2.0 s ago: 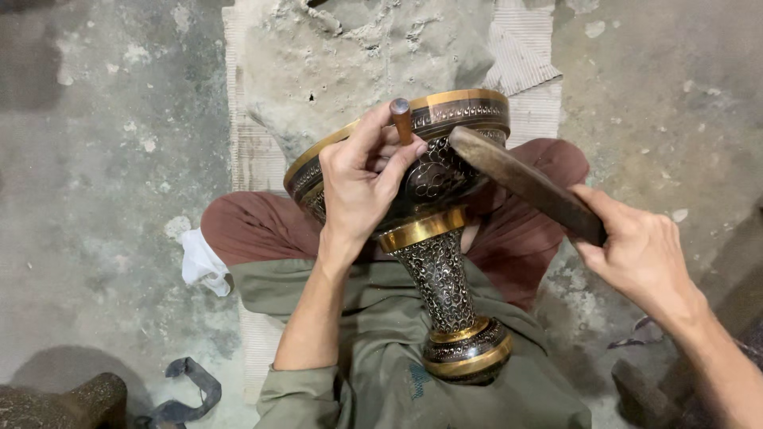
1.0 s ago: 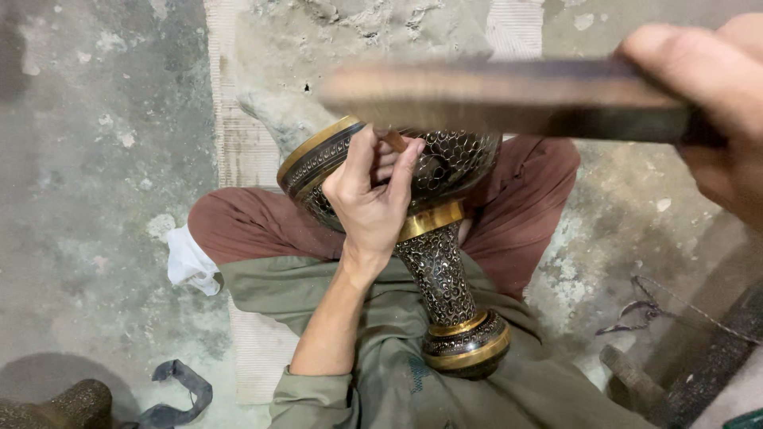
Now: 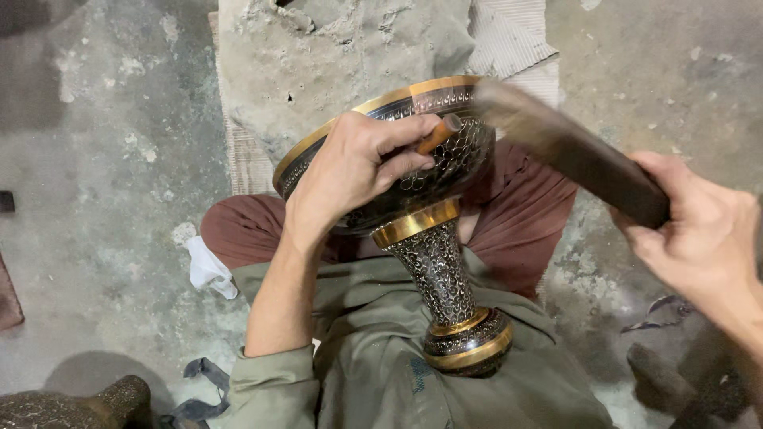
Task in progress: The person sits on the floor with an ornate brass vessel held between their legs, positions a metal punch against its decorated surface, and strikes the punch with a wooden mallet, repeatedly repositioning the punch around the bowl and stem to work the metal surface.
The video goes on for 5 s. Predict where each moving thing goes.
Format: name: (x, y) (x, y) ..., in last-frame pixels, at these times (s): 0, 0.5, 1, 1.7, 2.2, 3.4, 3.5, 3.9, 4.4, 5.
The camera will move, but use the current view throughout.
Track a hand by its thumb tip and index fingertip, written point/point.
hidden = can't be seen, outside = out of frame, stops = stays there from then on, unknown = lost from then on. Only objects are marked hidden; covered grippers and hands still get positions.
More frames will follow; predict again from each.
metal punch with orange grip: (436, 136) (450, 162) (391, 145) hidden hidden (449, 198) (454, 200) (380, 166) (374, 174) (353, 209)
flat wooden mallet: (575, 153) (551, 196) (567, 142) (475, 160) (504, 164) (534, 238) (582, 248) (518, 217) (527, 144) (420, 238)
left hand: (427, 165)/(437, 129) (435, 181)/(452, 148) (390, 169)/(385, 123) (367, 182)/(348, 166) (378, 186)/(364, 172) (434, 206)/(458, 186) (430, 206)/(457, 194) (394, 180)/(383, 145) (385, 184)/(375, 164) (382, 211)/(361, 196)
right hand: (621, 197)/(627, 158) (586, 238)/(599, 205) (589, 205)/(599, 155) (579, 152)/(556, 108) (606, 156)/(584, 128) (569, 277)/(575, 247) (558, 274)/(581, 261) (554, 268)/(556, 224) (620, 196)/(598, 151) (574, 212)/(501, 169)

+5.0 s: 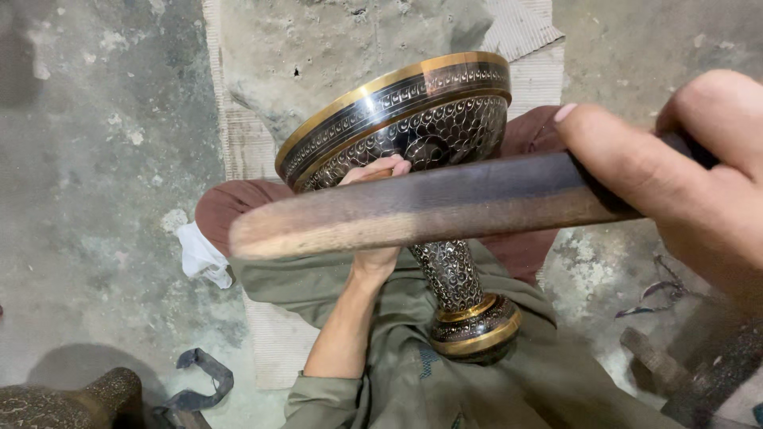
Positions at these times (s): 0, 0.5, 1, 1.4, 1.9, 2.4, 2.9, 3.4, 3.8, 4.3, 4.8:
metal punch with orange grip: (377, 174) (411, 170) (447, 166) (476, 163) (473, 199) (500, 183) (501, 191) (482, 171) (406, 171) (432, 172) (458, 173)
flat wooden mallet: (465, 200) (518, 161) (564, 167) (560, 204) (515, 242) (500, 218) (518, 233) (559, 216) (532, 196) (515, 192) (549, 199)
left hand: (409, 176)/(386, 160) (403, 171)/(392, 172) (438, 168)/(441, 154) (461, 179)/(479, 155) (443, 192)/(478, 190) (482, 189)/(514, 181) (478, 184)/(521, 187) (463, 183)/(487, 156) (430, 164)/(419, 156) (424, 180)/(410, 169) (433, 180)/(442, 161)
right hand: (638, 168)/(568, 120) (667, 140)/(629, 108) (661, 197)/(652, 147) (599, 231)/(615, 197) (541, 262)/(568, 243) (515, 264)/(533, 232) (536, 255)/(564, 238) (575, 246)/(599, 223) (582, 239)/(592, 199) (625, 216)/(622, 164) (627, 227)/(633, 182)

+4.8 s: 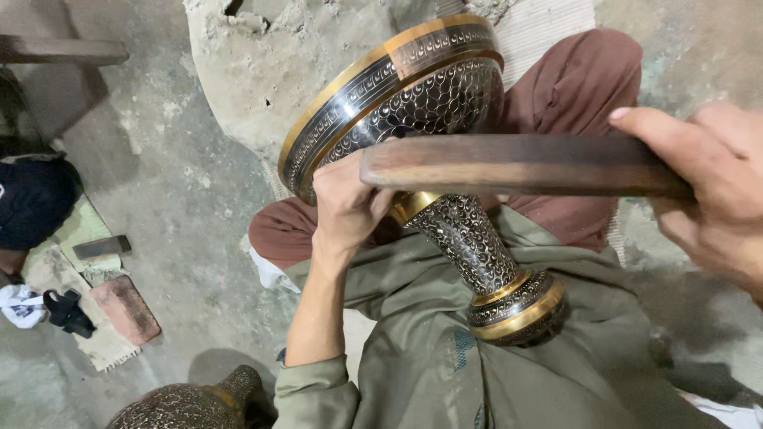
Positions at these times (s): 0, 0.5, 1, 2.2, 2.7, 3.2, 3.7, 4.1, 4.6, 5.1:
metal punch with orange grip: (415, 162) (443, 156) (463, 176) (450, 153) (381, 173) (392, 166) (430, 160) (461, 155) (473, 165) (488, 132)
flat wooden mallet: (531, 164) (543, 189) (557, 214) (552, 181) (541, 153) (529, 179) (556, 163) (604, 171) (544, 203) (537, 169)
left hand: (400, 173)/(399, 153) (434, 172)/(448, 142) (428, 174)/(476, 165) (441, 169)/(461, 134) (406, 157)/(386, 156) (421, 172)/(403, 160) (409, 172)/(411, 150) (450, 168)/(460, 142) (456, 170)/(489, 153) (475, 151)/(506, 109)
right hand: (646, 175)/(620, 121) (602, 216)/(615, 181) (573, 232)/(592, 206) (604, 202)/(617, 160) (619, 192)/(609, 135) (667, 171)/(614, 124) (671, 179)/(645, 124) (625, 205)/(633, 166) (583, 237)/(596, 202) (573, 222)/(582, 173)

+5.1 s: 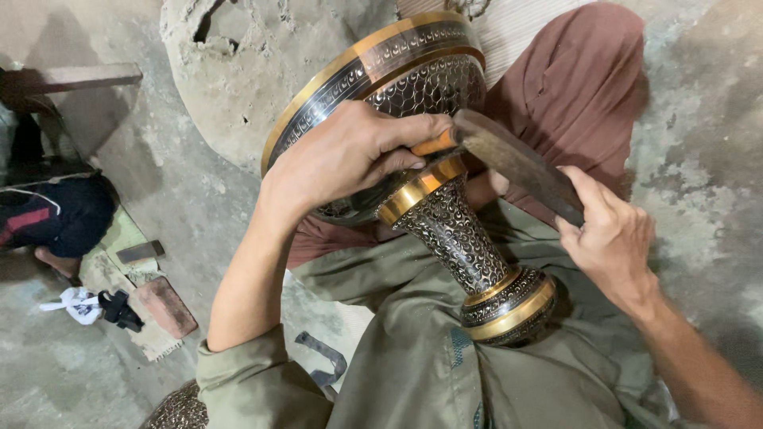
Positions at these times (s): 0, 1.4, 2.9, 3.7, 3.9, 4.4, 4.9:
metal punch with orange grip: (435, 143) hidden hidden (424, 117) (429, 118) (430, 127) (386, 123)
flat wooden mallet: (520, 166) (534, 150) (519, 151) (524, 147) (523, 147) (543, 149) (545, 104)
left hand: (426, 163)/(450, 118) (381, 166)/(367, 138) (387, 166)/(385, 154) (417, 145)/(430, 97) (417, 143)/(440, 97) (418, 145)/(441, 106) (392, 141)/(388, 106)
right hand: (562, 220)/(565, 168) (668, 166)/(629, 104) (659, 160)/(612, 106) (559, 208)/(565, 155) (567, 201)/(573, 149) (592, 177)/(606, 135) (648, 135)/(621, 74)

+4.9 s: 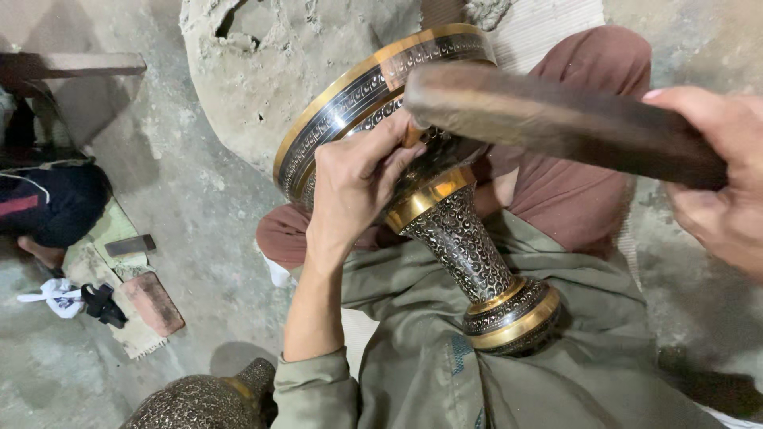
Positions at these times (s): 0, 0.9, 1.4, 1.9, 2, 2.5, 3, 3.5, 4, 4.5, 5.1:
metal punch with orange grip: (412, 132) (357, 183) hidden hidden hidden (408, 106) (457, 112) (429, 104) (387, 121) (393, 109) (400, 95)
flat wooden mallet: (566, 123) (520, 151) (463, 161) (507, 135) (514, 134) (578, 114) (565, 144) (635, 86) (552, 97) (507, 129) (541, 126)
left hand: (416, 150)/(416, 116) (387, 164)/(347, 162) (397, 169)/(367, 161) (397, 157)/(386, 156) (399, 154)/(388, 150) (418, 129)/(401, 71) (437, 136)/(468, 96) (427, 128)/(433, 79) (399, 126)/(388, 101) (385, 153)/(368, 148) (404, 127)/(398, 71)
right hand: (665, 158)/(643, 99) (678, 161)/(623, 101) (651, 139)/(601, 87) (672, 130)/(612, 75) (666, 143)/(624, 68) (649, 188)/(648, 130) (575, 199)/(597, 164) (631, 174)/(637, 119) (670, 123)/(625, 67) (662, 117)/(595, 68) (600, 188)/(594, 130)

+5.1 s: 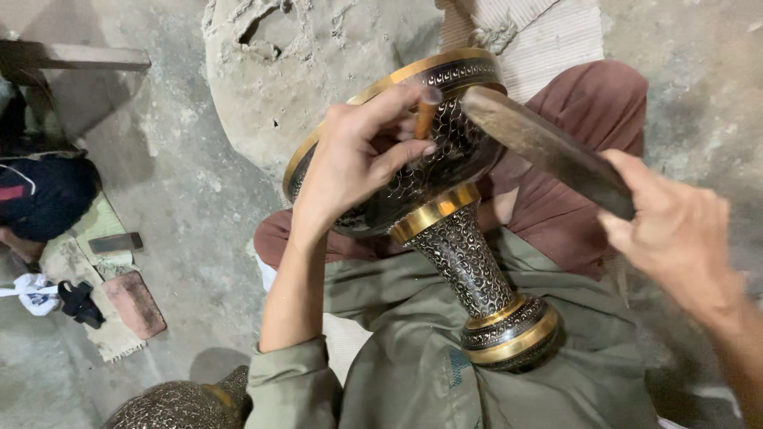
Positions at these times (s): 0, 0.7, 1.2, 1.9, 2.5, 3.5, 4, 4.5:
metal punch with orange grip: (426, 116) (462, 141) (450, 114) (411, 118) (388, 116) (389, 108) (434, 117) (396, 111)
flat wooden mallet: (551, 153) (560, 172) (545, 175) (547, 115) (547, 38) (567, 79) (623, 106) (552, 164)
left hand: (426, 146)/(426, 93) (444, 163)/(475, 122) (440, 142)/(461, 90) (418, 137)/(410, 95) (401, 139)/(382, 97) (403, 131)/(387, 81) (423, 150)/(431, 102) (406, 137)/(397, 83)
right hand: (604, 215)/(602, 160) (601, 207)/(618, 174) (576, 233)/(586, 184) (637, 152)/(619, 102) (634, 84)/(607, 33) (607, 139)/(604, 79) (625, 190)/(622, 137) (602, 215)/(603, 162)

